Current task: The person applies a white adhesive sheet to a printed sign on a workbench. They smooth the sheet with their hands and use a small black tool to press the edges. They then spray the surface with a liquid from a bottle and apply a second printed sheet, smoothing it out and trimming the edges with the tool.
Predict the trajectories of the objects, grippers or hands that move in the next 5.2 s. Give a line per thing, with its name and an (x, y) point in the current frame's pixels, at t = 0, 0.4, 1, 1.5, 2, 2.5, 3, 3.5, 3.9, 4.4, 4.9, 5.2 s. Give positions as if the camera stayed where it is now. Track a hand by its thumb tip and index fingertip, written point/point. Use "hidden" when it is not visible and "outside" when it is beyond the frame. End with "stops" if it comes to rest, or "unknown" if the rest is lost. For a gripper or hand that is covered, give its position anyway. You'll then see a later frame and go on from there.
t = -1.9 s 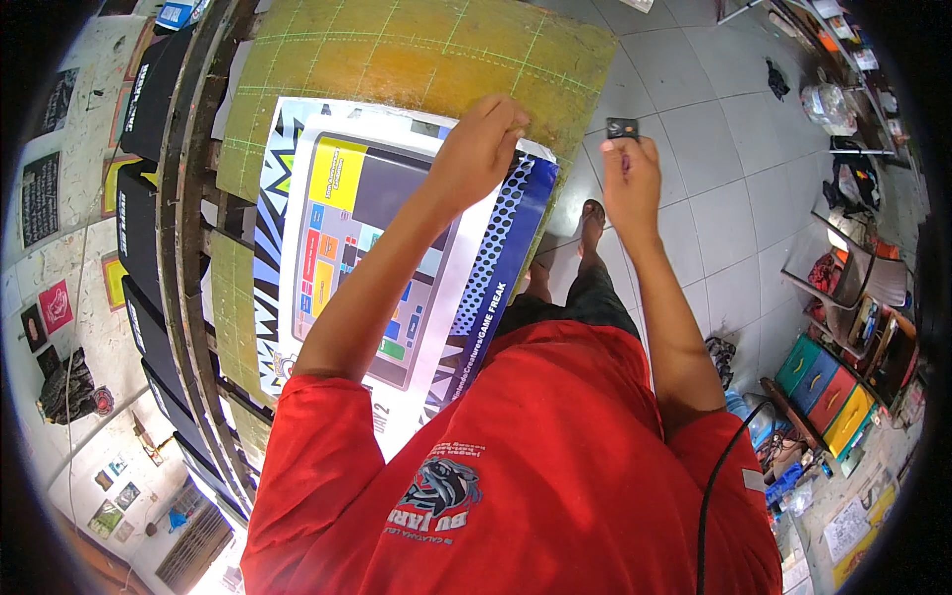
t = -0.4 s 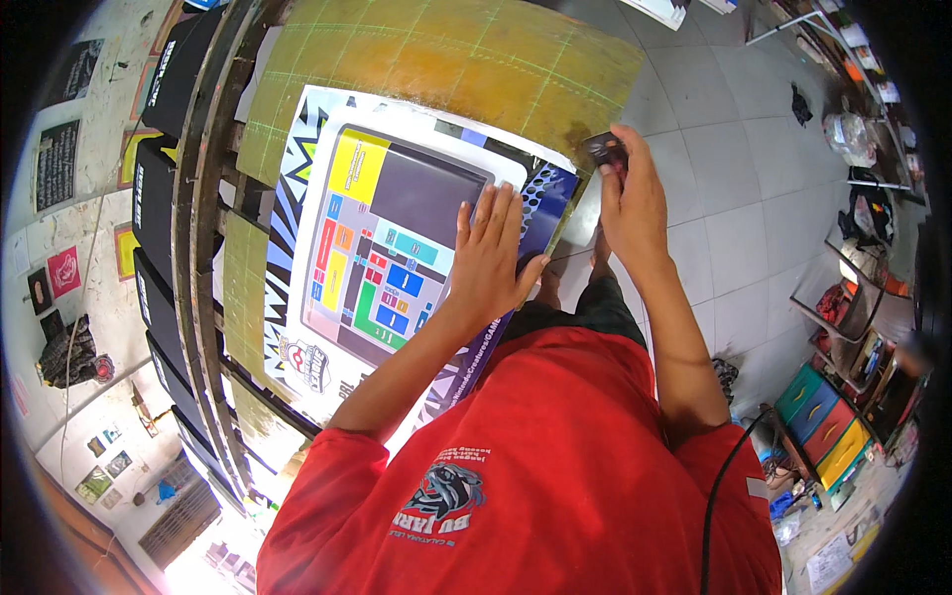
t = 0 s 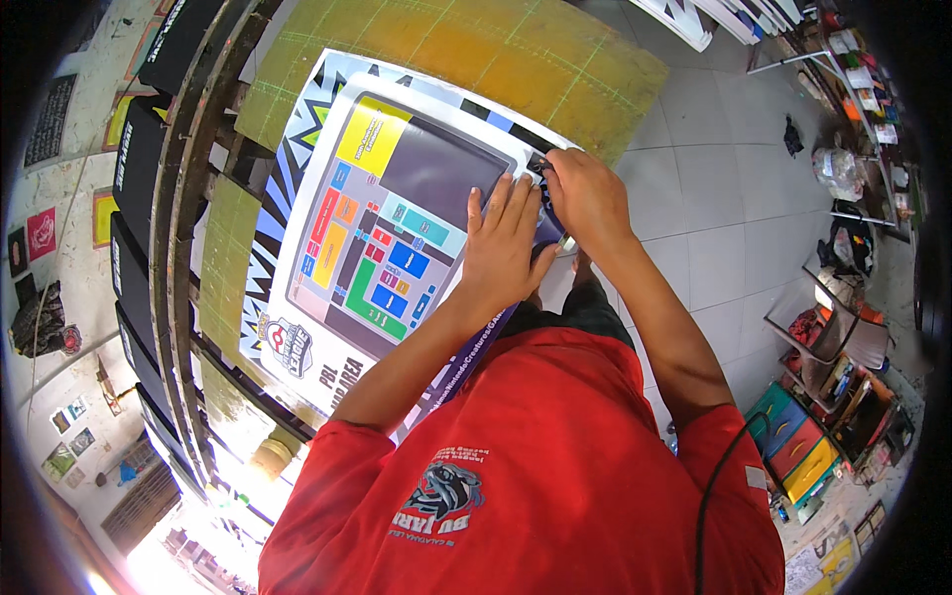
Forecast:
small black squeegee tool: (540, 165) (566, 149) (601, 146) (613, 171) (596, 172) hidden hidden hidden hidden hidden hidden hidden
left hand: (555, 250)/(536, 189) (561, 244)/(539, 183) (543, 143)/(550, 129) (547, 139)/(549, 139) (545, 146)/(551, 135) (544, 152)/(553, 143) (553, 150)/(549, 148) (555, 150)/(547, 147) (535, 146)/(534, 141) (532, 143)/(525, 143) (536, 163)/(531, 141) (540, 163)/(532, 142)
right hand: (551, 169)/(555, 163) (572, 158)/(579, 148) (598, 156)/(609, 153) (611, 179)/(607, 158) (581, 177)/(587, 163) (584, 173)/(590, 170) stops

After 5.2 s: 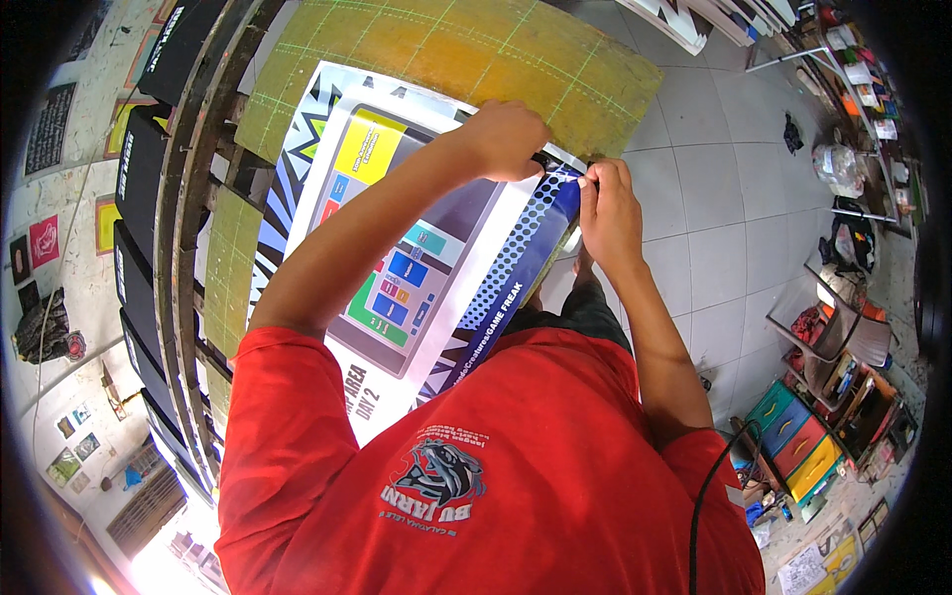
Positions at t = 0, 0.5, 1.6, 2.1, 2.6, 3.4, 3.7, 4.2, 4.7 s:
small black squeegee tool: hidden hidden (561, 176) (525, 130) (531, 70) (336, 62) (349, 54) (528, 91) (553, 134)
printed PBL map area sheet: (382, 253) (382, 252) (375, 259) (375, 259) (375, 259) (389, 263) (390, 258) (390, 253) (359, 274)
left hand: (536, 171)/(528, 149) (547, 160)/(531, 140) (540, 247)/(517, 190) (537, 251)/(501, 205) (540, 249)/(506, 209) (516, 293)/(464, 281) (376, 420)/(365, 442) (351, 443)/(354, 440) (295, 499)/(296, 487)
right hand: (584, 180)/(592, 175) (585, 177)/(592, 172) (568, 180)/(567, 162) (520, 134)/(529, 123) (518, 78)/(509, 65) (340, 76)/(329, 67) (353, 73)/(332, 60) (525, 104)/(510, 92) (553, 148)/(542, 133)

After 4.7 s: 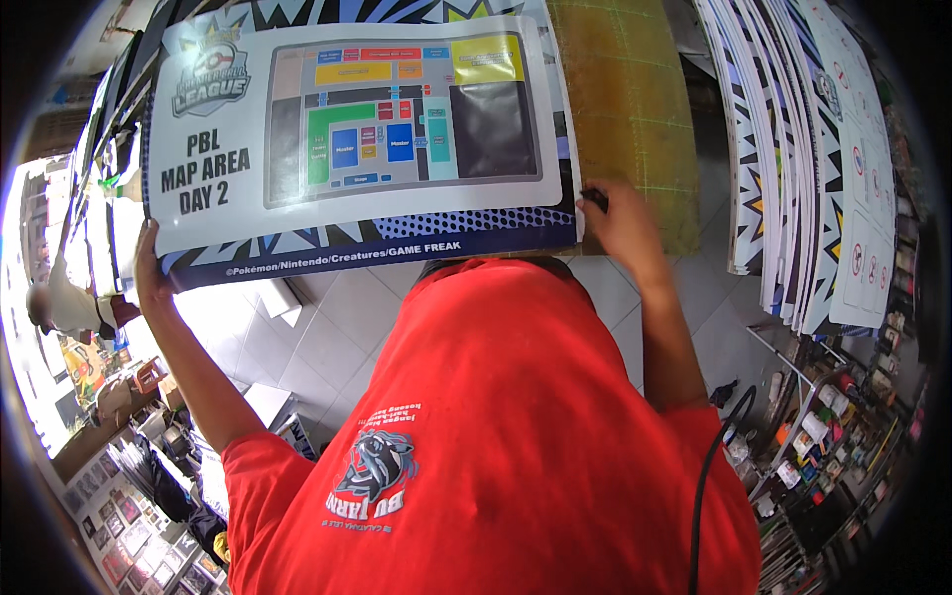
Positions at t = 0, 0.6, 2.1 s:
small black squeegee tool: (593, 196) hidden (639, 174)
printed PBL map area sheet: (372, 119) (399, 126) (368, 75)
left hand: (152, 221)/(162, 212) (205, 214)/(214, 207) (40, 186)/(56, 168)
right hand: (583, 203)/(588, 187) (562, 231)/(571, 191) (642, 186)/(647, 158)

